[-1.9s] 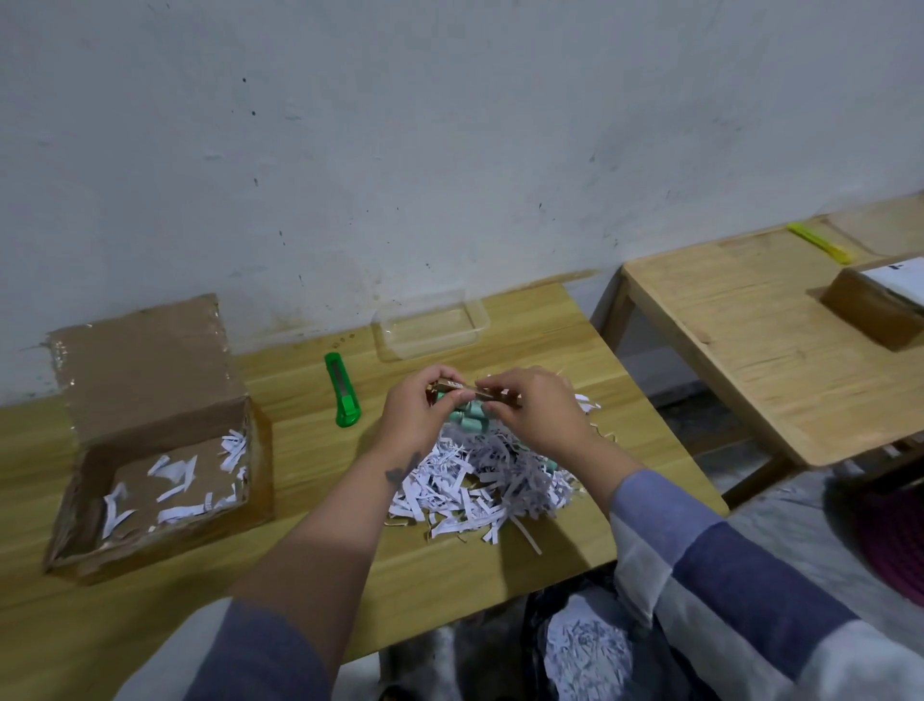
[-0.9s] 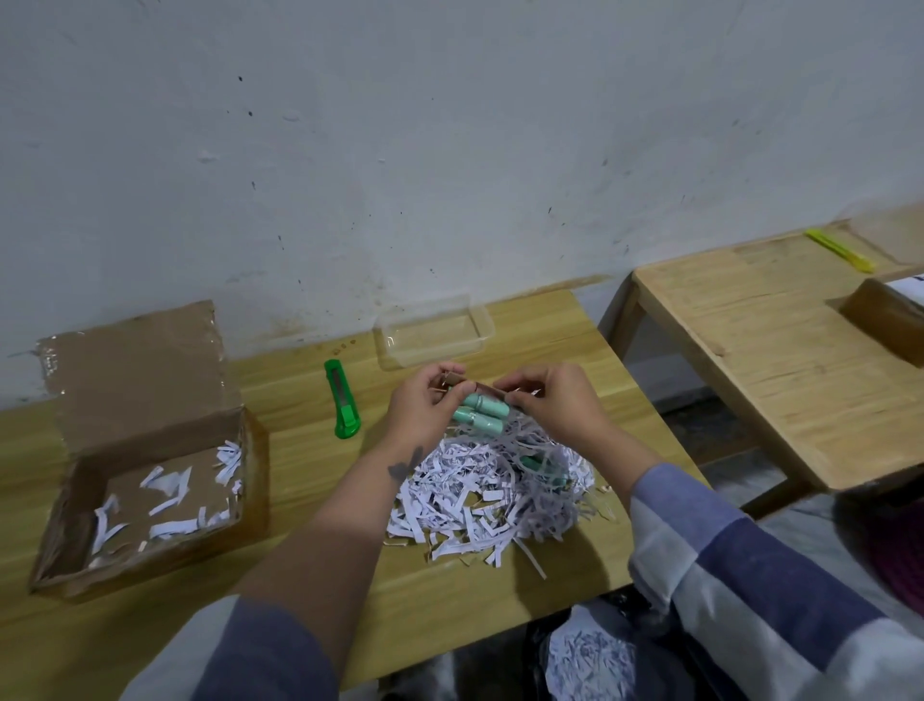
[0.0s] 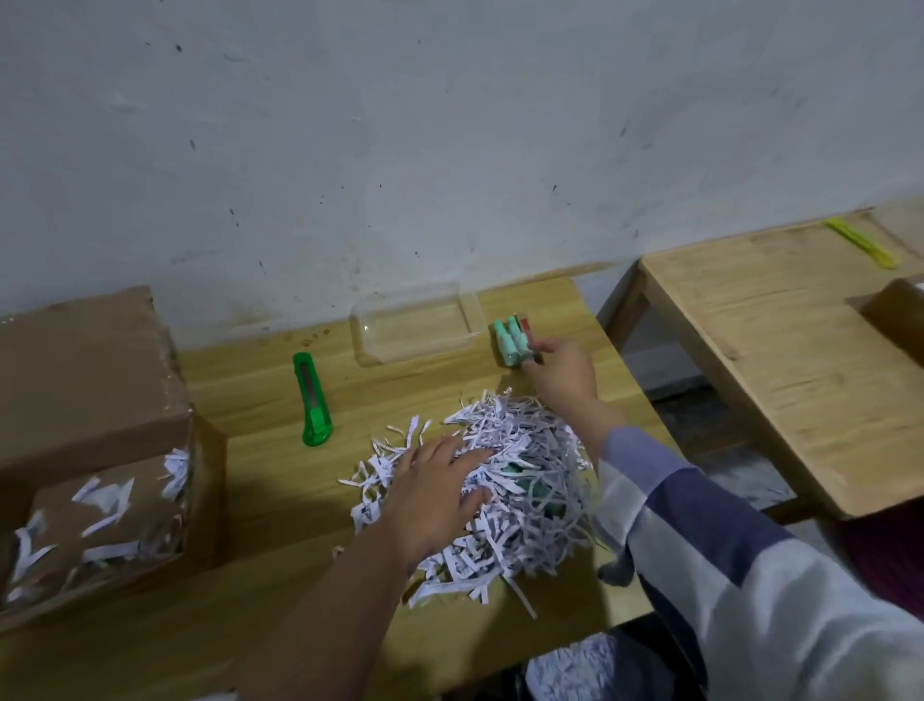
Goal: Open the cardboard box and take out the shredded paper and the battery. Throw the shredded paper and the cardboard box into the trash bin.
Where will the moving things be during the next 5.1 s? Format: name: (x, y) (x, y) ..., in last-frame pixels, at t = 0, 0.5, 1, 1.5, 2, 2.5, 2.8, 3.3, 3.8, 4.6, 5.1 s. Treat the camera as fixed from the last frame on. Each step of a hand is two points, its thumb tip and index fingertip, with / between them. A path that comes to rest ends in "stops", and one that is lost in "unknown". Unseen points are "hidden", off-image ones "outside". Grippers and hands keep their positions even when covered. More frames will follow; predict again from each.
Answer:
mint green battery pack: (537, 491) (527, 485) (518, 479) (521, 458) (525, 419) (467, 442) (425, 427) (485, 412) (568, 370) (557, 373) (557, 373)
pile of shredded white paper: (484, 494) (484, 494) (484, 494) (484, 494) (484, 494) (484, 494) (484, 494) (484, 494) (484, 494) (470, 510) (479, 486)
left hand: (484, 480)/(491, 438) (514, 481)/(514, 476) (501, 516)/(490, 466) (500, 522)/(483, 455) (490, 495)/(482, 456) (479, 458)/(459, 421) (437, 441)/(418, 418) (495, 442)/(467, 395) (502, 496)/(489, 436) (457, 550)/(431, 447) (485, 538)/(475, 417)
right hand: (526, 360)/(528, 345) (548, 485)/(532, 485) (529, 478)/(529, 456) (509, 442)/(522, 406) (522, 400)/(540, 375) (498, 452)/(501, 417) (502, 458)/(500, 436) (474, 407)/(509, 387) (554, 363)/(581, 359) (495, 503)/(498, 428) (491, 523)/(494, 449)

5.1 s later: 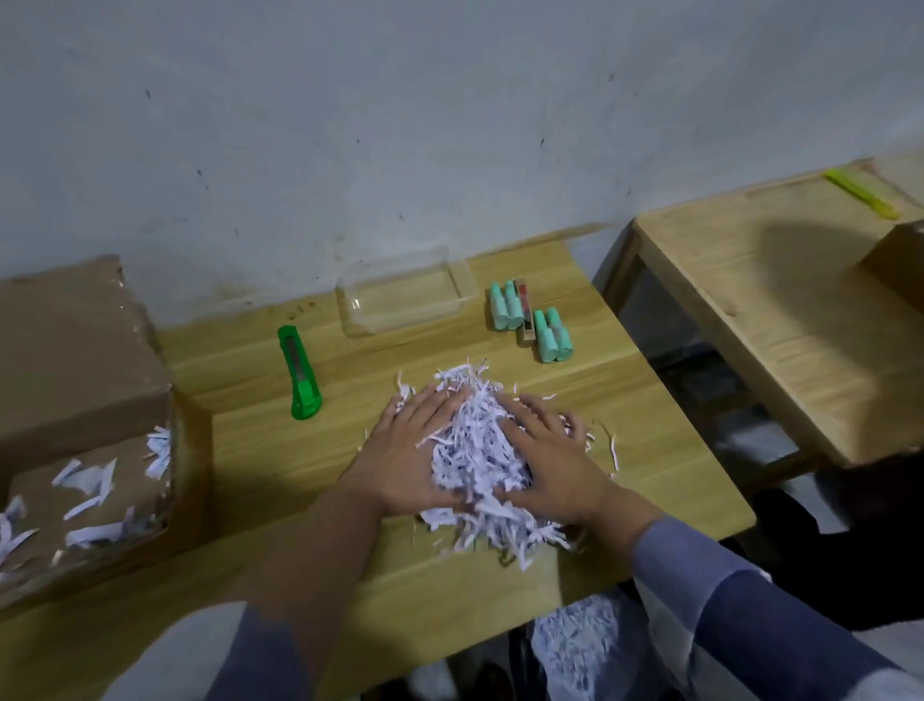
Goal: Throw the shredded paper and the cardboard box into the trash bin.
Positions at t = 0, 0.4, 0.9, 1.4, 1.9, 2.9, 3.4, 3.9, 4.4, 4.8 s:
pile of shredded white paper: (476, 455) (486, 433) (689, 520) (645, 653) (598, 642) (580, 643) stops
small white paper scraps: hidden hidden (541, 484) (541, 484) (541, 484) (541, 484) (541, 484) (597, 480) (581, 495) (592, 491)
left hand: (483, 503)/(468, 382) (463, 439)/(483, 405) (736, 617)/(711, 522) (688, 699)/(657, 628) (639, 698)/(620, 650) (539, 585)/(513, 525) (494, 497)/(470, 441) (589, 507)/(585, 439) (578, 521)/(561, 442) (599, 557)/(563, 443)
right hand: (489, 488)/(490, 415) (533, 444)/(505, 406) (748, 609)/(741, 540) (688, 692)/(716, 660) (661, 691)/(659, 674) (674, 575)/(651, 531) (560, 482)/(583, 434) (604, 501)/(602, 455) (595, 499)/(592, 488) (615, 492)/(605, 488)

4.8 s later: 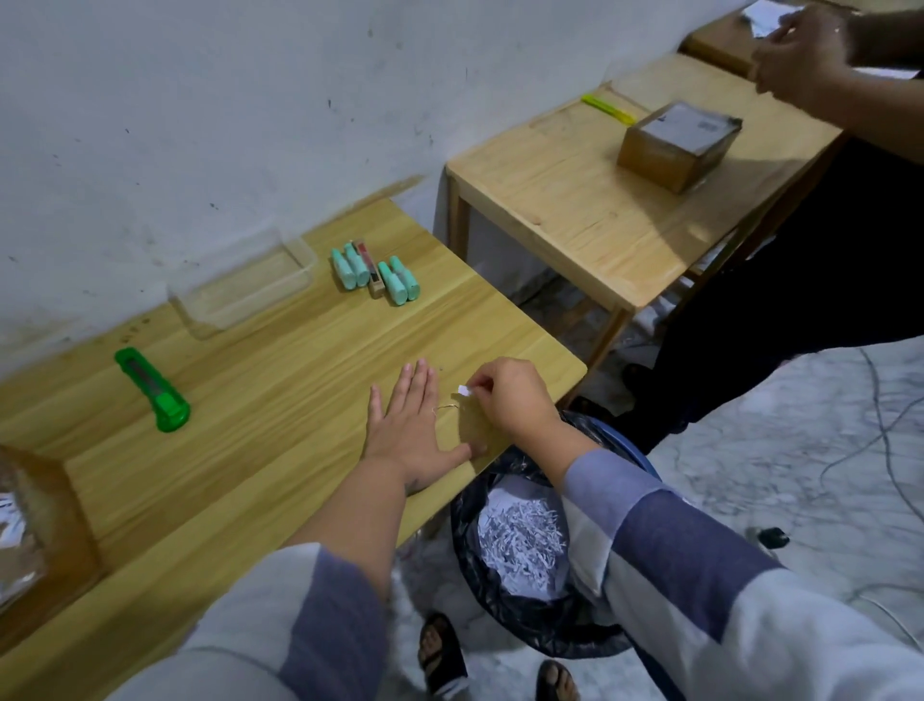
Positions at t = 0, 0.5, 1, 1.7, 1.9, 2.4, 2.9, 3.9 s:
brown cardboard box: (32, 538) (32, 538) (32, 538) (32, 538) (32, 538) (32, 538) outside outside
small white paper scraps: (463, 392) (467, 395) (587, 469) hidden hidden hidden hidden hidden
left hand: (481, 438)/(430, 362) (483, 442)/(430, 363) (484, 444)/(432, 365) (426, 446)/(406, 400) (324, 496)/(309, 458) outside outside outside
right hand: (478, 384)/(472, 386) (480, 402)/(482, 398) (606, 465)/(593, 468) (556, 434)/(540, 421) (457, 443)/(444, 427) (68, 545)/(68, 529) outside (2, 490)/(15, 461)

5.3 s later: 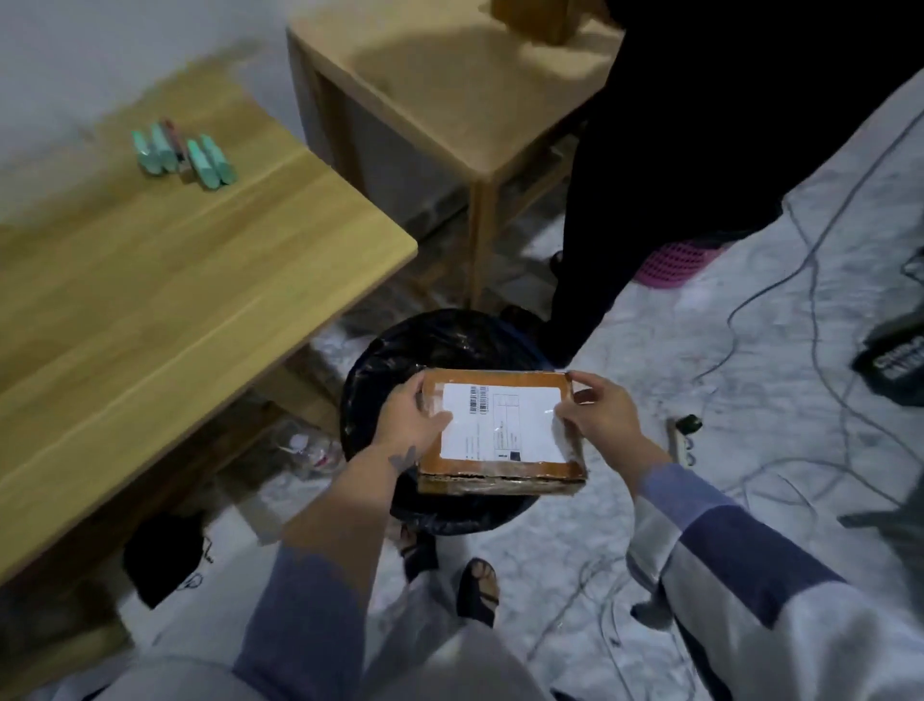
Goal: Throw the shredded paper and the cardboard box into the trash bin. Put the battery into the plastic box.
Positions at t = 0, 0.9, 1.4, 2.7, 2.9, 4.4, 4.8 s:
mint green battery pack with red stick: (159, 149) (159, 149) (159, 149) (144, 139) (145, 139) outside (11, 158)
mint green battery pack: (211, 162) (211, 162) (211, 162) (178, 116) (178, 116) hidden (26, 131)
brown cardboard box: (500, 431) (446, 442) (403, 491) hidden hidden hidden hidden
left hand: (445, 414)/(432, 373) (429, 421)/(421, 400) (252, 283)/(252, 265) (23, 172)/outside (22, 172)/outside (13, 183)/outside (15, 178)/outside
right hand: (558, 410)/(564, 377) (478, 408)/(475, 391) (350, 250)/(345, 233) (133, 154)/(169, 123) (134, 159)/(171, 126) outside/(32, 155) (7, 176)/(52, 153)

